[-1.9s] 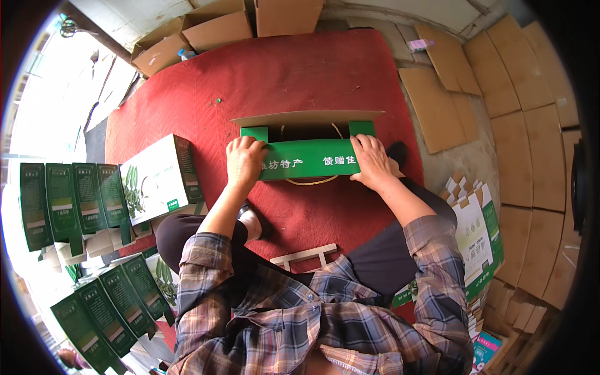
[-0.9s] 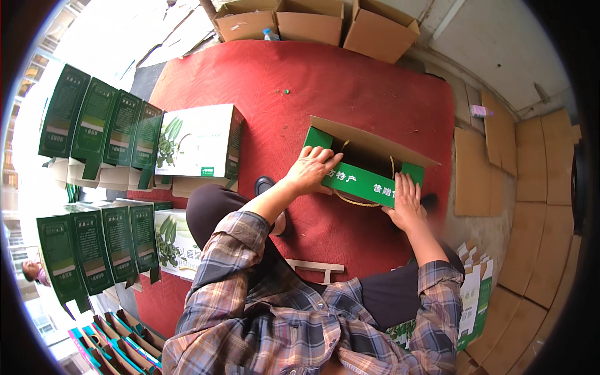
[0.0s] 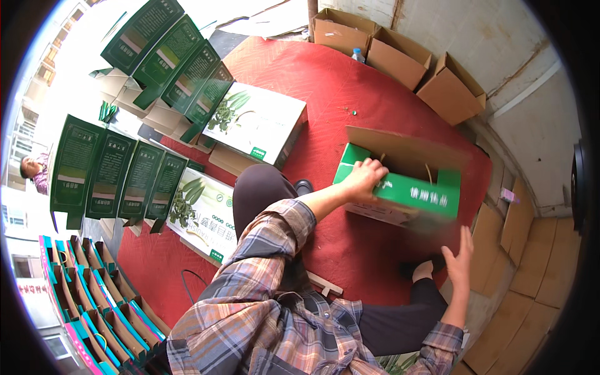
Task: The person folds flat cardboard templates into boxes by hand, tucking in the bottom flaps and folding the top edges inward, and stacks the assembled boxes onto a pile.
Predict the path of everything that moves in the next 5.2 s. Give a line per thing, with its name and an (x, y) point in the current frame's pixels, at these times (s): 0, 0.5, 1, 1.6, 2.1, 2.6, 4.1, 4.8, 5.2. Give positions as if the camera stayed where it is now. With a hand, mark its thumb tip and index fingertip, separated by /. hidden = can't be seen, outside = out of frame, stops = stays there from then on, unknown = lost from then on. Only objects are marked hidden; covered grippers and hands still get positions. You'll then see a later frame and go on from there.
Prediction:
green and white cardboard gift box: (398, 183) (317, 59) (252, 111) (244, 104) (262, 104) (256, 105) stops
green and white cardboard gift box: (398, 364) (398, 364) (398, 364) (398, 364) (398, 364) (409, 359) (498, 290) (405, 192) (392, 209)
left hand: (378, 196)/(386, 170) (298, 69)/(304, 76) (243, 131)/(249, 131) (226, 125)/(233, 126) (225, 107)/(222, 99) (361, 161)/(368, 152) (361, 180)/(370, 166) (345, 144)/(349, 139) (355, 160)/(361, 154)
right hand: (446, 248)/(464, 224) (459, 255)/(469, 240) (457, 259)/(465, 247) (465, 264)/(473, 254) (416, 341)/(415, 339) (395, 357)/(392, 353) (477, 351)/(478, 345) (485, 252)/(477, 249) (478, 238)/(479, 240)

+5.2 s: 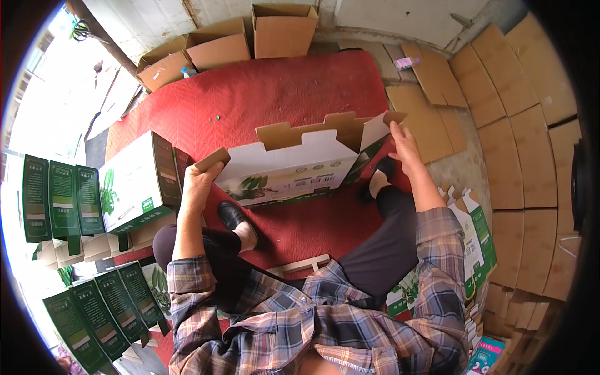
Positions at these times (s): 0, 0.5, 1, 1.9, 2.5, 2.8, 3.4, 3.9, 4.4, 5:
green and white cardboard gift box: (300, 164) (299, 162) (294, 143) (301, 155) (290, 156) (290, 154) (292, 150) (293, 152) (295, 152) (300, 166)
left hand: (221, 161)/(223, 152) (229, 170)/(231, 161) (196, 151)/(202, 150) (250, 146)/(231, 115) (262, 184)/(252, 148) (193, 157)/(173, 137) (248, 165)/(246, 141) (267, 181)/(261, 158) (260, 177)/(253, 150) (233, 166)/(235, 166)
right hand: (391, 121)/(400, 120) (362, 137)/(393, 114) (384, 145)/(387, 114) (382, 153)/(383, 127) (359, 150)/(350, 139) (357, 145)/(352, 137) (344, 155)/(348, 124) (340, 169)/(337, 145) (347, 156)/(351, 130) (370, 141)/(361, 147)

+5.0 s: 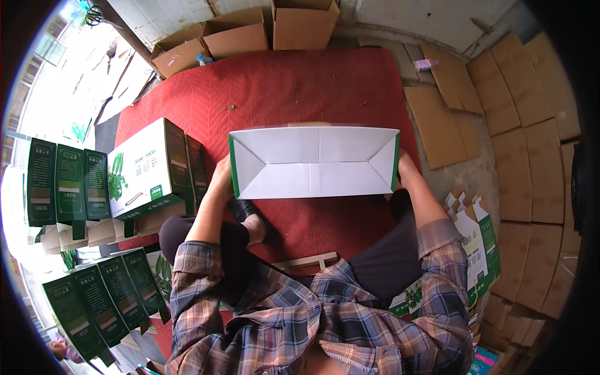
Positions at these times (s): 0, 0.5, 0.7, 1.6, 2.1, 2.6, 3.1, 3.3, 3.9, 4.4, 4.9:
left hand: (247, 158)/(249, 157) (251, 177)/(254, 169) (251, 179)/(255, 170) (258, 178)/(257, 162) (266, 175)/(255, 153) (271, 176)/(272, 161) (278, 197)/(281, 165) (278, 197)/(282, 163) (280, 197)/(284, 164) (287, 197)/(284, 161) (302, 188)/(301, 157)
right hand: (388, 141)/(378, 147) (379, 156)/(375, 154) (378, 160)/(373, 158) (372, 159)/(371, 151) (371, 154)/(369, 150) (363, 191)/(359, 159) (364, 182)/(356, 159) (365, 182)/(356, 159) (360, 182)/(353, 158) (357, 191)/(349, 155) (359, 183)/(356, 140)

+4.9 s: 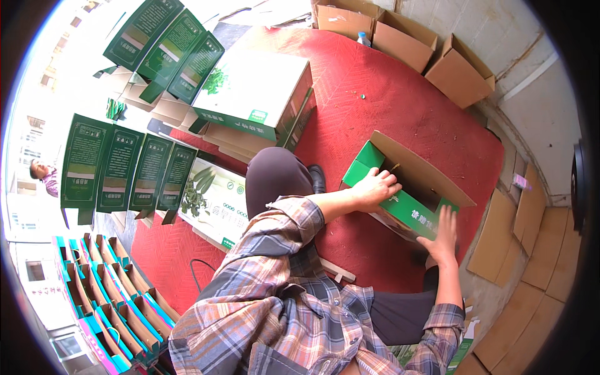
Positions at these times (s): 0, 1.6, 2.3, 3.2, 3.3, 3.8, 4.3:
green and white cardboard gift box: (401, 189) (219, 206) (209, 195) (209, 199) (209, 200) (209, 205) (209, 205)
green and white cardboard gift box: (455, 347) (455, 347) (455, 347) (438, 359) (440, 358) (451, 366) (523, 287)
left hand: (381, 209)/(400, 184) (204, 233)/(214, 225) (197, 218)/(207, 213) (345, 117)/(356, 109) (358, 120)/(367, 114) (359, 139)/(365, 134) (357, 138)/(365, 126)
right hand: (423, 238)/(446, 203) (469, 222)/(475, 210) (456, 303)/(458, 299) (410, 343)/(409, 337) (413, 345)/(413, 338) (432, 362)/(429, 359) (493, 327)/(495, 319)

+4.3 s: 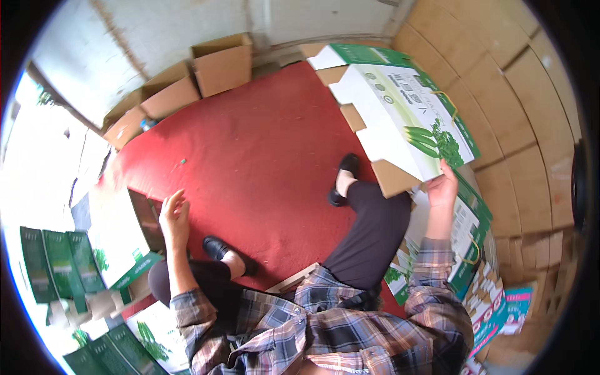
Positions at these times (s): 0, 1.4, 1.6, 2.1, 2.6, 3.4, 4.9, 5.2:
green and white cardboard gift box: (398, 117) (237, 187) (236, 186) (246, 185) (254, 184) (242, 187) (251, 191) (253, 191)
left hand: (186, 202)/(182, 189) (173, 206)/(169, 199) (175, 211)/(172, 197) (191, 201)/(179, 187) (212, 204)/(178, 185) (211, 208)/(177, 188) (222, 203)/(199, 177) (224, 199)/(203, 181)
right hand: (444, 157)/(438, 151) (300, 134)/(337, 110) (301, 134)/(335, 109) (317, 124)/(316, 116) (321, 125)/(317, 112) (281, 136)/(284, 127) (288, 170)/(292, 139) (289, 165)/(295, 142)

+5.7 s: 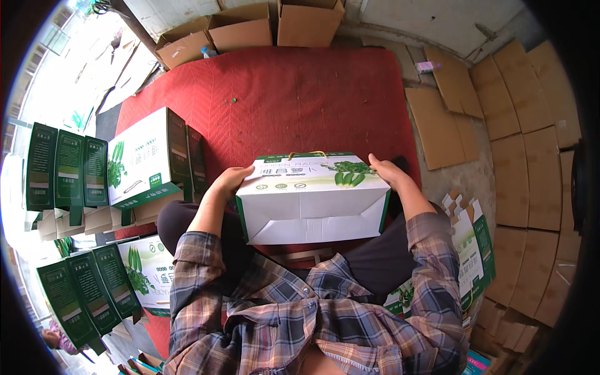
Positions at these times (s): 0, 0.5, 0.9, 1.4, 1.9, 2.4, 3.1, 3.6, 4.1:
green and white cardboard gift box: (311, 197) (309, 144) (307, 157) (310, 163) (308, 165) (307, 165) (307, 165) (308, 162) (298, 155)
left hand: (251, 159)/(256, 171) (231, 147)/(242, 151) (245, 170)/(247, 170) (251, 165)/(249, 151) (265, 169)/(252, 151) (276, 178)/(269, 160) (277, 193)/(280, 158) (294, 193)/(293, 157) (290, 184)/(287, 152)
right hand: (370, 149)/(366, 167) (387, 137)/(378, 146) (371, 160)/(367, 161) (369, 156)/(367, 147) (366, 146)/(365, 143) (350, 188)/(347, 155) (351, 184)/(344, 153) (349, 187)/(344, 152) (355, 160)/(356, 123)

